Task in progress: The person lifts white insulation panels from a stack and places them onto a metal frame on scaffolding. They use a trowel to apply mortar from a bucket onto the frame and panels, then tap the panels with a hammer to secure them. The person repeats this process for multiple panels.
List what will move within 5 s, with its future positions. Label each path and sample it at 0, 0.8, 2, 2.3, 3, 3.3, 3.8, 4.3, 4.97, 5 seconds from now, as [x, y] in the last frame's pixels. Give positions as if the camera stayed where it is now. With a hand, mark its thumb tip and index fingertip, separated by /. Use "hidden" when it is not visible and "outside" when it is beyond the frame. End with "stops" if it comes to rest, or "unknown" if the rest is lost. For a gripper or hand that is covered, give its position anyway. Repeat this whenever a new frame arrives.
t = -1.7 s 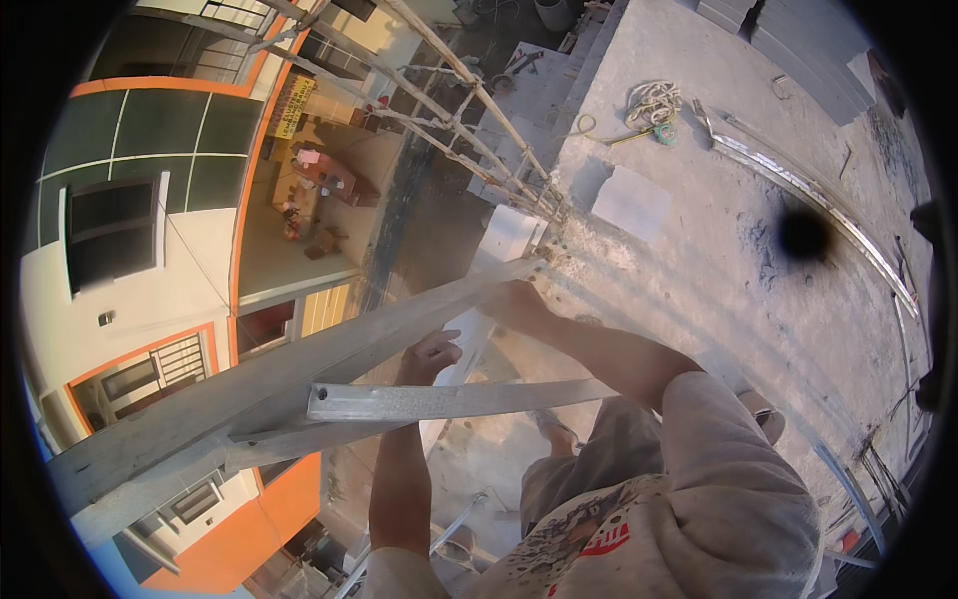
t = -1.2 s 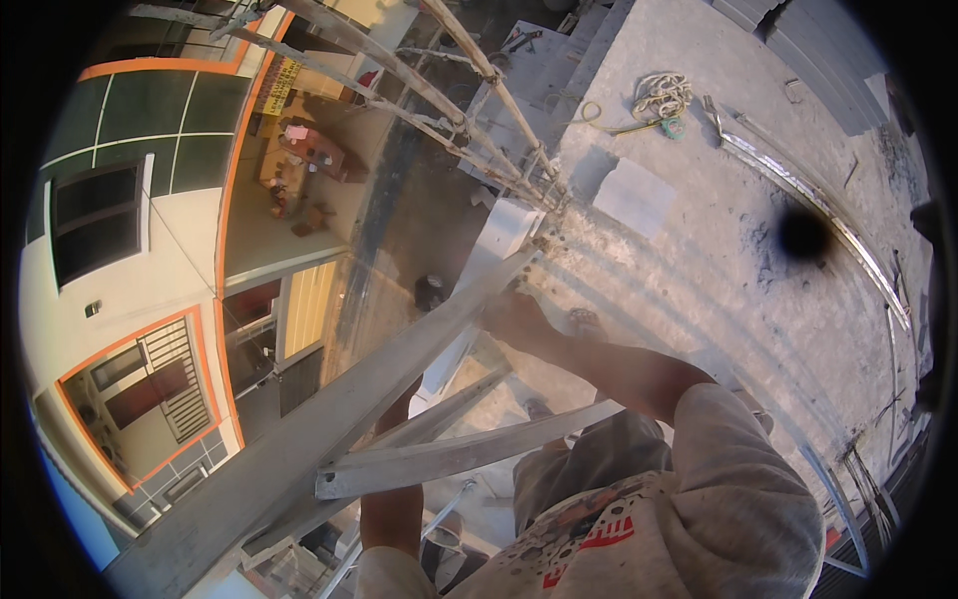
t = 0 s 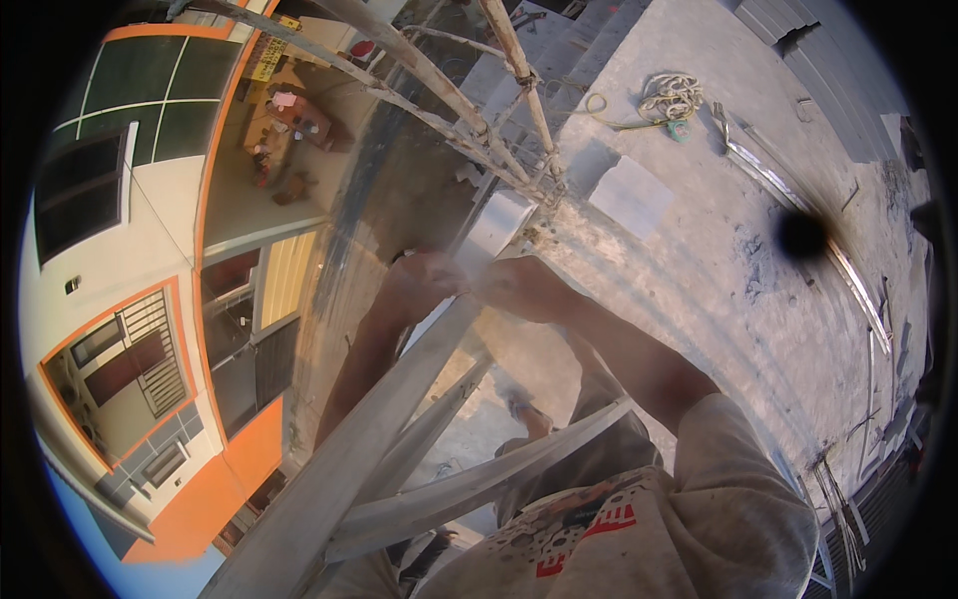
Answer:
left hand: [461, 287]/[456, 280] [481, 303]/[449, 297] [476, 294]/[443, 285] [478, 290]/[444, 288] [350, 402]/[356, 410] [442, 513]/[454, 513] [573, 544]/[580, 539] [540, 546]/[549, 538] [436, 525]/[434, 530] [433, 522]/[430, 528]
right hand: [487, 295]/[486, 290] [497, 319]/[491, 309] [478, 300]/[490, 312] [479, 300]/[494, 307] [618, 286]/[620, 291] [698, 354]/[699, 359] [439, 430]/[442, 428] [394, 509]/[395, 502] [407, 502]/[410, 500] [411, 506]/[415, 506]

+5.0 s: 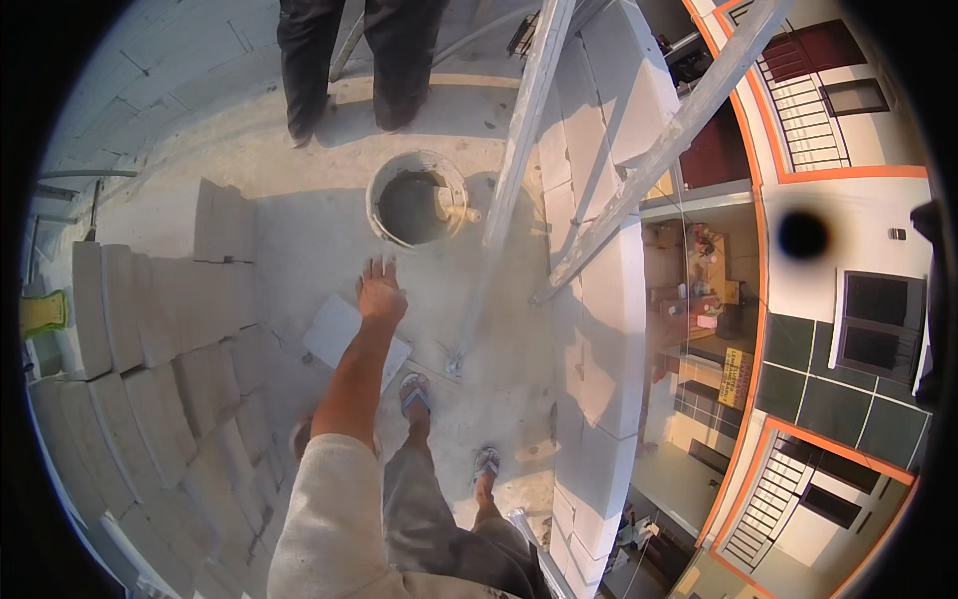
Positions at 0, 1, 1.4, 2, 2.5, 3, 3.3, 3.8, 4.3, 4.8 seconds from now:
white mortar bucket: [418, 201] [334, 347] [357, 345] [365, 348] [348, 445] [523, 555] [551, 565] [491, 488] [464, 406] [467, 444]
wooden-handled trowel: [454, 208] [454, 208] [454, 208] [443, 366] [384, 330] [503, 513] [485, 523] [481, 467] [630, 382] [630, 243]
left hand: [403, 292]/[391, 256] [341, 383]/[343, 403] [308, 389]/[315, 394] [324, 347]/[328, 356] [262, 451]/[282, 474] outside outside outside/[421, 593] [384, 462]/[405, 462] [393, 484]/[405, 493]
right hand: outside [466, 369]/[474, 358] [332, 340]/[346, 330] [444, 375]/[445, 364] [422, 400]/[400, 372] [570, 571]/[559, 546] outside/[530, 584] outside [686, 512]/[672, 487] [668, 277]/[666, 275]

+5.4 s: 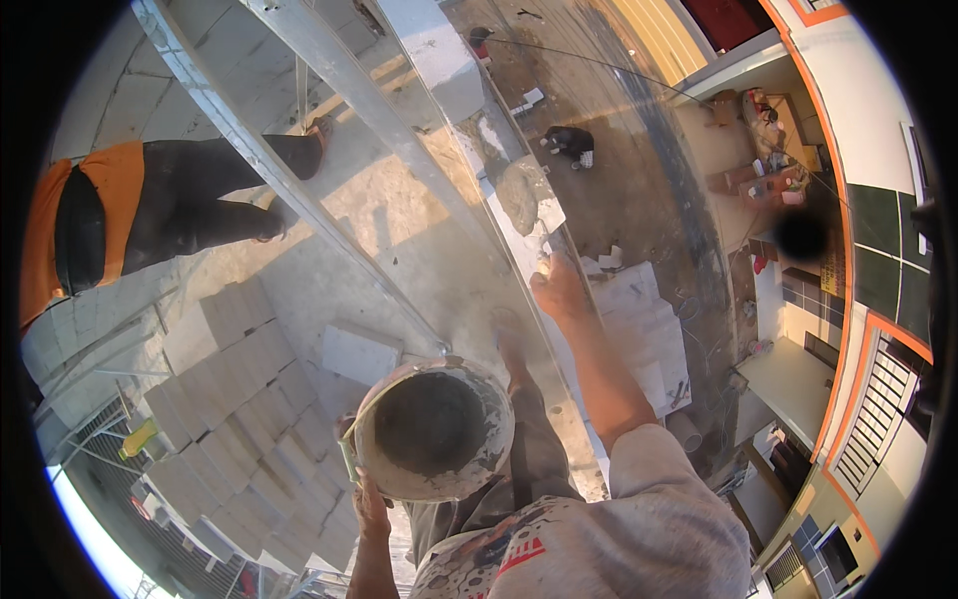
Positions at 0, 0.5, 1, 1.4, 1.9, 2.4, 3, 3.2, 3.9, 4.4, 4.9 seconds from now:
white mortar bucket: [434, 428] [417, 424] [433, 429] [446, 423] [443, 409] [459, 407] [464, 402] [460, 399] [460, 386] [469, 384] [460, 387]
wooden-handled trowel: [539, 228] [576, 353] [574, 332] [524, 212] [541, 220] [506, 168] [588, 388] [602, 407] [641, 330] [546, 256] [581, 220]
left hand: [357, 469]/[380, 479] [351, 458]/[366, 470] [365, 460]/[379, 473] [380, 460]/[393, 472] [382, 452]/[400, 459] [395, 440]/[404, 452] [407, 424]/[409, 447] [405, 421]/[398, 426] [405, 406]/[408, 430] [416, 403]/[410, 426] [413, 406]/[410, 426]
right hand: [537, 276]/[550, 264] [573, 406]/[586, 397] [575, 385]/[589, 378] [529, 274]/[541, 260] [537, 272]/[556, 256] [498, 190]/[515, 193] [589, 420]/[599, 417] [605, 430]/[615, 431] [653, 364]/[663, 360] [585, 260]/[576, 249] [592, 274]/[601, 258]

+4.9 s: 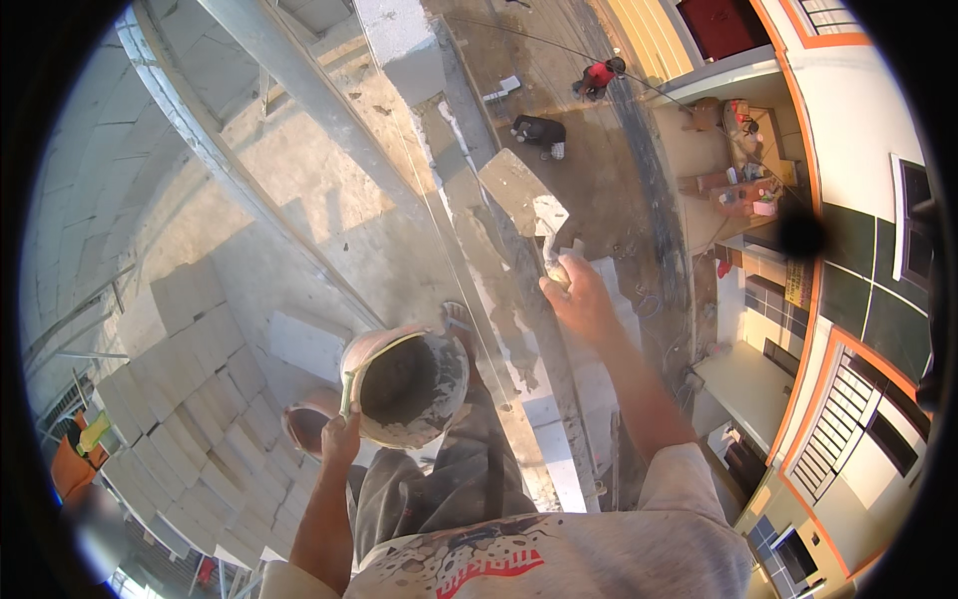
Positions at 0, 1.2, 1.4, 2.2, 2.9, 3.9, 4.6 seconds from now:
white mortar bucket: [404, 386] [393, 433] [392, 433] [398, 378] [395, 388] [386, 393] [397, 370]
wooden-handled trowel: [542, 217] [550, 386] [572, 406] [567, 209] [554, 290] [518, 383] [499, 184]
left hand: [354, 405]/[353, 424] [353, 439]/[348, 446] [350, 445]/[348, 452] [346, 404]/[347, 427] [345, 409]/[346, 430] [340, 425]/[353, 442] [347, 406]/[356, 426]
right hand: [548, 279]/[560, 261] [550, 414]/[558, 412] [575, 433]/[584, 432] [576, 216]/[590, 221] [548, 331]/[564, 317] [519, 387]/[529, 384] [535, 211]/[535, 181]

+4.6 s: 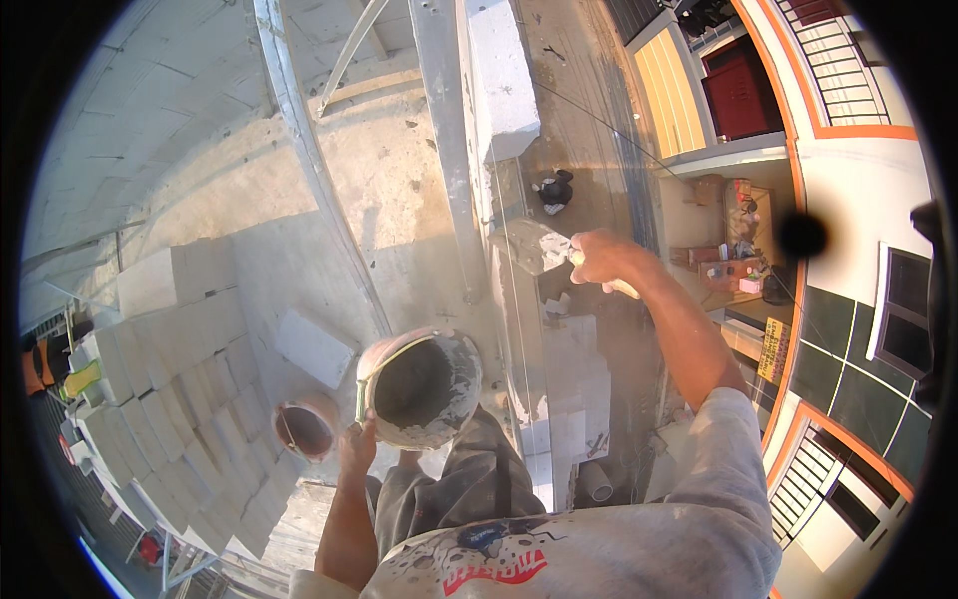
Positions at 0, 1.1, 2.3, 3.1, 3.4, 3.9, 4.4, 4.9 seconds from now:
white mortar bucket: [419, 388] [371, 430] [294, 562] [334, 396] [342, 388] [378, 359] [386, 358] [386, 364]
wooden-handled trowel: [554, 250] [499, 380] [353, 500] [594, 241] [552, 166] [599, 117] [543, 182] [524, 150]
left hand: [369, 412]/[368, 433] [316, 447]/[334, 454] [223, 547]/[248, 541] [266, 409]/[279, 419] [270, 410]/[283, 426] [301, 383]/[313, 400] [316, 383]/[323, 402] [324, 397]/[330, 421]
right hand: [580, 278]/[580, 253] [612, 443]/[612, 404] [404, 526]/[413, 508] [641, 268]/[640, 260] [589, 166]/[594, 164] [627, 114]/[627, 109] [577, 194]/[575, 188] [554, 160]/[554, 159]

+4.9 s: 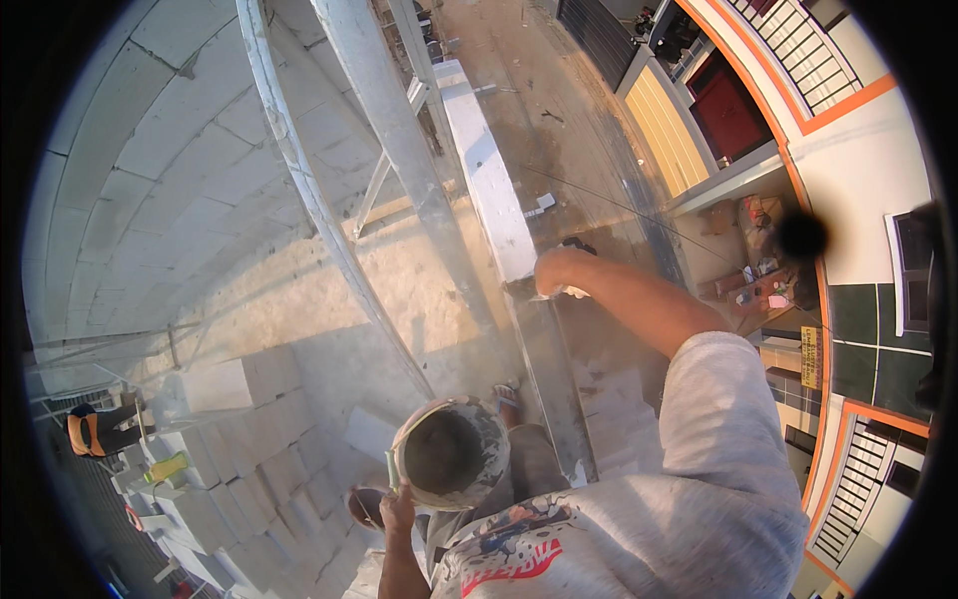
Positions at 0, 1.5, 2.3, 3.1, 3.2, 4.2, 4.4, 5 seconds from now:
white mortar bucket: [449, 452] [446, 458] [434, 441] [438, 453] [435, 455] [445, 528] [464, 545] [473, 595]
wooden-handled trowel: [531, 288] [558, 255] [600, 325] [467, 461] [463, 461] [465, 540] [475, 577] [503, 593]
left hand: [404, 480]/[408, 498] [401, 486]/[405, 504] [386, 472]/[398, 489] [394, 486]/[404, 503] [395, 488]/[404, 505] [431, 549]/[419, 545] [437, 555]/[429, 549] [439, 591]/[435, 583]
right hand: [553, 293]/[555, 288] [572, 246]/[567, 232] [609, 353]/[609, 356] [494, 474]/[495, 465] [485, 476]/[485, 468] [426, 538]/[426, 539] [453, 555]/[460, 553] outside/[508, 598]

